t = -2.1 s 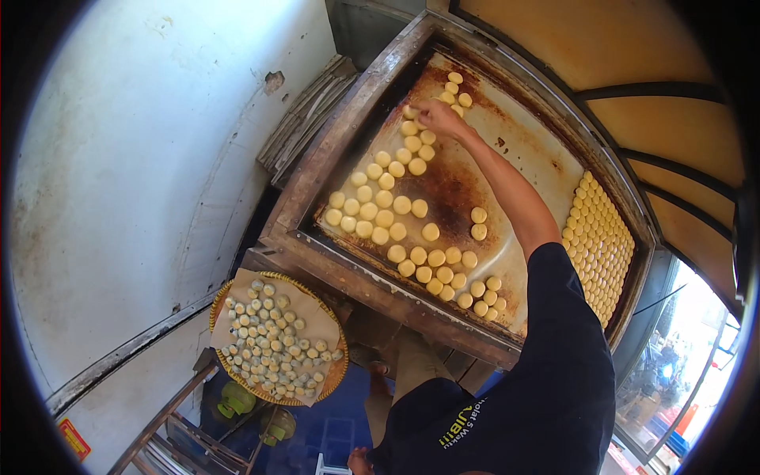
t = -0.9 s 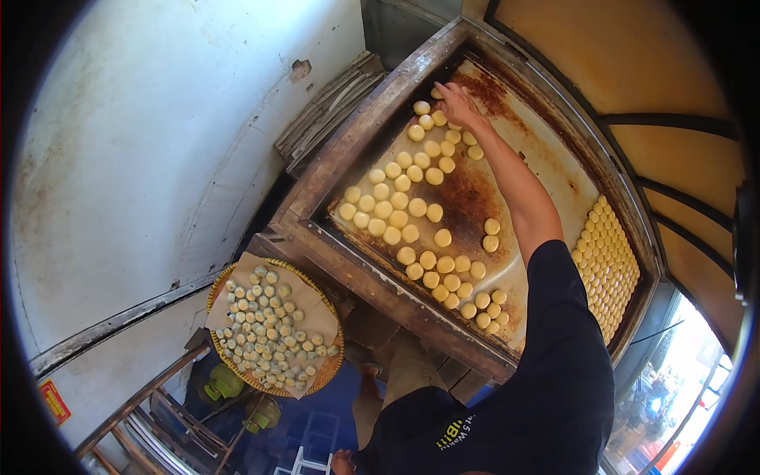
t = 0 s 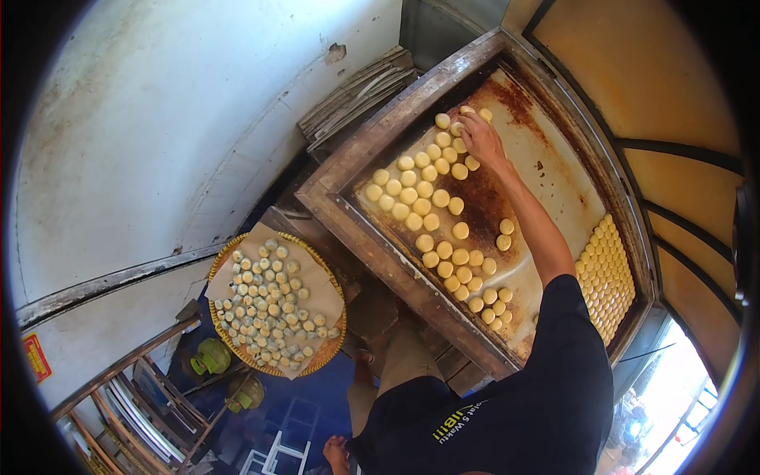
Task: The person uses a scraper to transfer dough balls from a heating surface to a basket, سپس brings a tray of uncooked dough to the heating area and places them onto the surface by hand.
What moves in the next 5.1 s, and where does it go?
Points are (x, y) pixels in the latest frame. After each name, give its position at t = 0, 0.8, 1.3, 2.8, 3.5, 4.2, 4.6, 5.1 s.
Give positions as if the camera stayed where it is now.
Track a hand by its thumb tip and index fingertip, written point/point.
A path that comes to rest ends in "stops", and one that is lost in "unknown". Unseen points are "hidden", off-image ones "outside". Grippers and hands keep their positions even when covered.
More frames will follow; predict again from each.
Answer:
round yellow dough piece: (507, 226) (507, 226) (507, 226) (491, 214) hidden hidden hidden hidden
left hand: (335, 438)/(335, 436) (335, 437)/(336, 434) (334, 436)/(334, 433) (337, 426)/(338, 422) (338, 427)/(339, 422) (335, 432)/(336, 428) (333, 424)/(333, 420) (330, 416)/(328, 411)
right hand: (459, 134)/(455, 118) (461, 137)/(465, 115) (483, 144)/(480, 139) (487, 214)/(493, 208) (437, 244)/(433, 219) (415, 205)/(412, 180) (513, 252)/(519, 233) (496, 281)/(496, 264)

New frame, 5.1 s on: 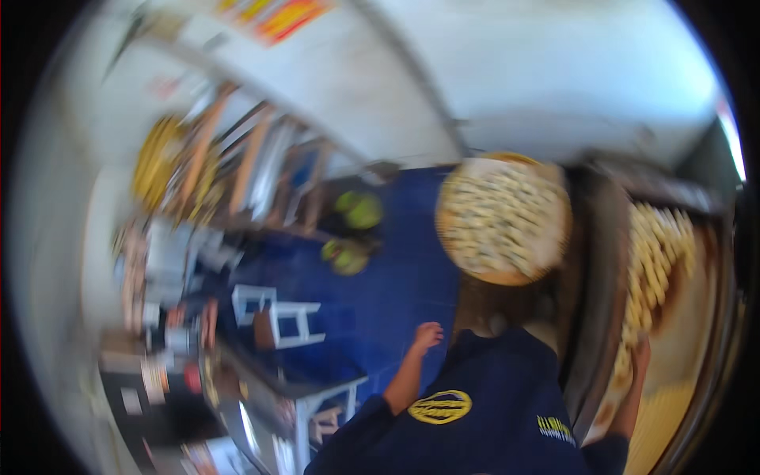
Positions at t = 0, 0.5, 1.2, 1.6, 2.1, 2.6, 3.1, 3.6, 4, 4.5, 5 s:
batch of yellow dough rounds: (655, 435) (655, 435) (655, 435) (655, 435) (655, 435) (640, 437) (629, 427) (633, 445) (603, 464) (590, 472) (597, 472)
left hand: (444, 327)/(444, 324) (450, 377)/(453, 379) (441, 348)/(443, 349) (437, 352)/(440, 353) (434, 347)/(436, 342) (452, 329)/(451, 327) (448, 359)/(444, 360) (458, 351)/(455, 347) (458, 346)/(457, 343) (478, 342)/(476, 338) (479, 333)/(477, 329)
right hand: (637, 342)/(645, 332) (641, 344)/(643, 345) (642, 334)/(644, 336) (647, 353)/(647, 355) (643, 408)/(650, 411) (636, 414)/(648, 413) (618, 401)/(634, 395) (645, 436)/(653, 440) (611, 460)/(619, 465) (598, 469)/outside outside

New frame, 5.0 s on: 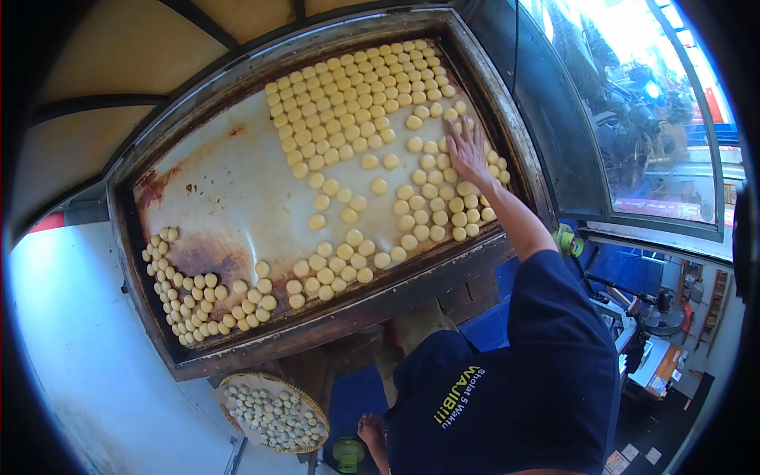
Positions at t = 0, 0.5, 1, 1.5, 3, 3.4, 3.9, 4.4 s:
batch of yellow dough rounds: (451, 160) (358, 123) (363, 145) (324, 117) (317, 192) (344, 192) (376, 172) (389, 104)
left hand: (365, 416)/(364, 414) (371, 417)/(369, 415) (384, 418)/(384, 417) (398, 418)/(400, 416) (406, 422)/(408, 420) (394, 417)/(395, 415) (402, 418)/(404, 416) (389, 413)/(390, 411)
right hand: (449, 138)/(453, 118) (325, 125)/(322, 104) (337, 149)/(334, 124) (284, 111)/(287, 87) (252, 159)/(237, 145) (294, 201)/(278, 181) (250, 223)/(240, 206) (345, 83)/(348, 61)

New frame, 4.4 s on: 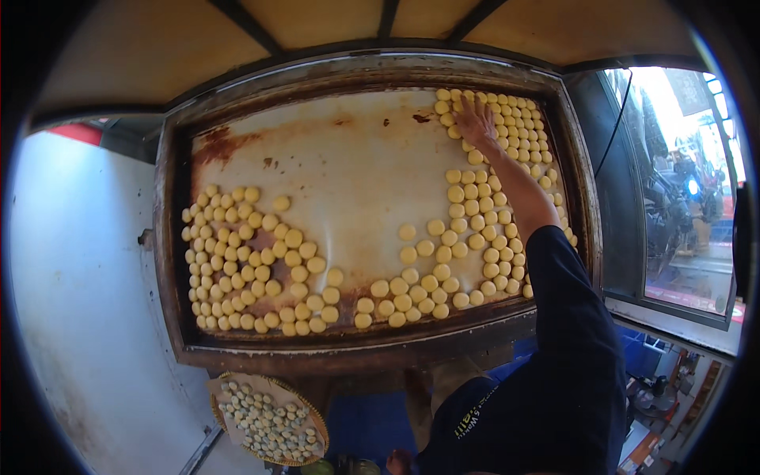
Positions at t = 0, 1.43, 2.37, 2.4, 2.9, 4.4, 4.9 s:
batch of yellow dough rounds: (493, 148) (500, 198) (500, 198) (500, 198) (500, 198) (498, 173) (489, 170)
left hand: (397, 446)/(397, 444) (423, 443)/(425, 442) (422, 448)/(423, 446) (421, 448)/(422, 446) (413, 448)/(413, 445) (379, 426)/(379, 426) (376, 418)/(376, 418)
right hand: (457, 114)/(465, 94) (322, 239)/(298, 222) (327, 177)/(323, 176) (330, 186)/(327, 184) (370, 243)/(363, 233) (516, 130)/(526, 115) (506, 134)/(510, 118)

